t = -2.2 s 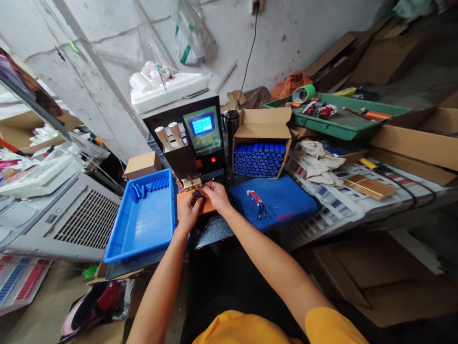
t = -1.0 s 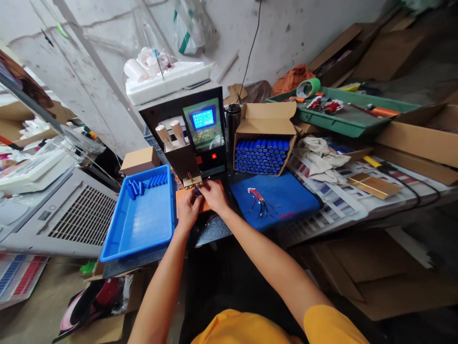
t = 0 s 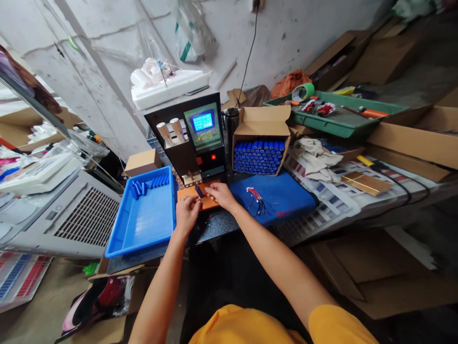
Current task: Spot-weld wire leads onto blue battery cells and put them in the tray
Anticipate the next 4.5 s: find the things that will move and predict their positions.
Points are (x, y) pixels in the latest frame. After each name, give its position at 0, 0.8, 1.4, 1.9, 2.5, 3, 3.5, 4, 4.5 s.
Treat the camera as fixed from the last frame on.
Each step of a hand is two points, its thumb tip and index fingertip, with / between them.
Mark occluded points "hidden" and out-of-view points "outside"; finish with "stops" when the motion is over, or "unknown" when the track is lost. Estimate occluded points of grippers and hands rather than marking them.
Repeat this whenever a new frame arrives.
left hand: (199, 201)/(199, 199) (202, 202)/(203, 204) (204, 201)/(203, 191) (202, 193)/(200, 196) (202, 193)/(202, 189) stops
right hand: (204, 188)/(209, 195) (203, 198)/(203, 200) (209, 186)/(212, 191) (209, 185)/(211, 191) (202, 184)/(204, 189) (199, 185)/(201, 190) (199, 186)/(201, 190) (199, 186)/(200, 189) (202, 190)/(202, 194)

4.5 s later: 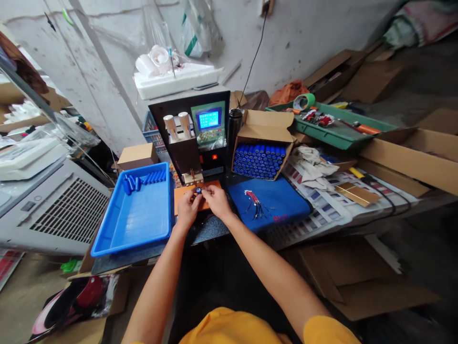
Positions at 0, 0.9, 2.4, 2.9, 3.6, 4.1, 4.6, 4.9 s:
blue battery cell: (198, 191) (197, 190) (197, 189) (203, 194) (254, 156) hidden hidden hidden
left hand: (201, 194)/(201, 190) (200, 192)/(200, 189) (200, 192)/(200, 190) (203, 196)/(201, 194) (206, 201)/(205, 200) (206, 202)/(206, 201) (204, 201)/(204, 201) (202, 199)/(203, 200)
right hand: (202, 189)/(202, 194) (204, 194)/(203, 192) (212, 192)/(211, 188) (202, 194)/(202, 194) (250, 161)/(248, 153) (256, 150)/(252, 151) (243, 194)/(241, 195) (215, 217)/(215, 219)

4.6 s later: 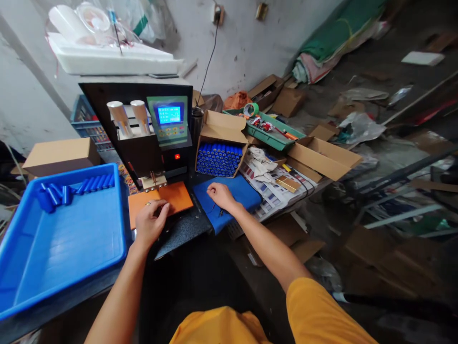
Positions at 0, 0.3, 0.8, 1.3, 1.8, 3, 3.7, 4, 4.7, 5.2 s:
blue battery cell: hidden hidden hidden hidden hidden hidden (77, 195) (144, 200) (159, 194) (157, 195)
red and black wire lead: hidden hidden hidden (177, 212) (175, 206) (157, 203) (160, 201) (164, 196) (166, 188) (163, 188)
left hand: (168, 206)/(168, 205) (165, 203)/(166, 205) (163, 202)/(163, 203) (172, 219)/(171, 214) (172, 228)/(172, 226) (85, 197)/(83, 197) (91, 196)/(91, 192) (151, 204)/(149, 199) (164, 198)/(163, 193) (162, 198)/(162, 193)
right hand: (208, 192)/(206, 193) (181, 221)/(181, 222) (169, 223)/(167, 224) (176, 203)/(178, 203) (175, 203)/(177, 205) (157, 197)/(159, 199) (161, 193)/(165, 197) (164, 192)/(167, 195) (164, 186)/(162, 188) (159, 187)/(157, 188)

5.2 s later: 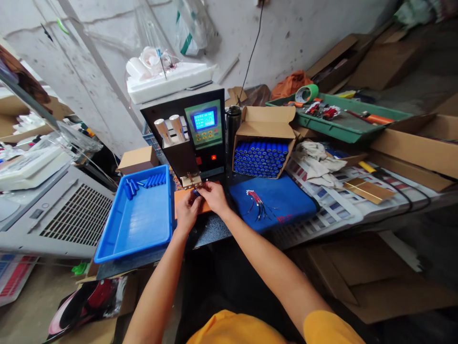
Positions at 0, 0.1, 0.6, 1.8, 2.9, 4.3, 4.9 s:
red and black wire lead: (200, 188) (200, 188) (199, 188) (203, 193) (200, 201) (202, 189) (199, 189)
left hand: (199, 197)/(200, 192) (200, 197)/(200, 192) (199, 197)/(199, 193) (193, 196)/(194, 192) (197, 205)/(197, 203) (199, 196)/(200, 193) (198, 197)/(199, 192)
right hand: (197, 187)/(195, 188) (197, 187)/(195, 188) (197, 187)/(195, 188) (202, 192)/(205, 198) (201, 198)/(203, 199) (200, 187)/(202, 192) (198, 188)/(199, 192)

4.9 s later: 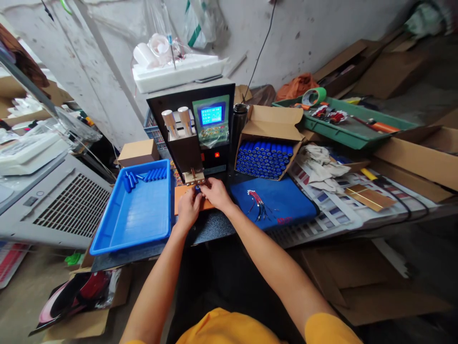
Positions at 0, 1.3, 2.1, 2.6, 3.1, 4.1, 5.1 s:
blue battery cell: (198, 190) (197, 191) (197, 190) (200, 192) (205, 196) (217, 192) hidden
red and black wire lead: (201, 185) (201, 186) (201, 186) (206, 194) (207, 196) (220, 194) hidden
left hand: (199, 193)/(200, 189) (200, 194)/(200, 189) (200, 193)/(200, 191) (201, 195)/(202, 192) (202, 198)/(202, 194) (205, 203)/(202, 196) (206, 205)/(206, 202)
right hand: (200, 185)/(201, 188) (200, 185)/(201, 188) (199, 185)/(201, 189) (202, 196)/(202, 193) (200, 196)/(202, 197) (218, 192)/(217, 187) (255, 148)/(253, 149)

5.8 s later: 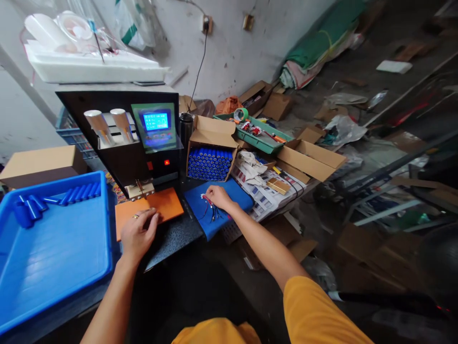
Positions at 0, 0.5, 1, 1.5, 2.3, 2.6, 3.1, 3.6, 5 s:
blue battery cell: hidden hidden hidden hidden hidden hidden (97, 214) (147, 200) (146, 201)
red and black wire lead: (206, 199) (205, 199) (198, 199) (170, 203) (147, 209) (150, 207) (152, 207) (155, 196) (150, 195)
left hand: (157, 214)/(156, 211) (158, 214)/(155, 211) (177, 218)/(174, 212) (163, 218)/(164, 216) (66, 209)/(62, 209) (40, 203)/(29, 202) (109, 214)/(108, 209) (153, 204)/(153, 199) (151, 204)/(152, 199)
right hand: (207, 194)/(205, 196) (207, 203)/(208, 208) (196, 193)/(198, 200) (171, 198)/(173, 204) (146, 205)/(150, 207) (149, 204)/(151, 207) (149, 205)/(153, 207) (155, 194)/(155, 198) (148, 195)/(148, 196)

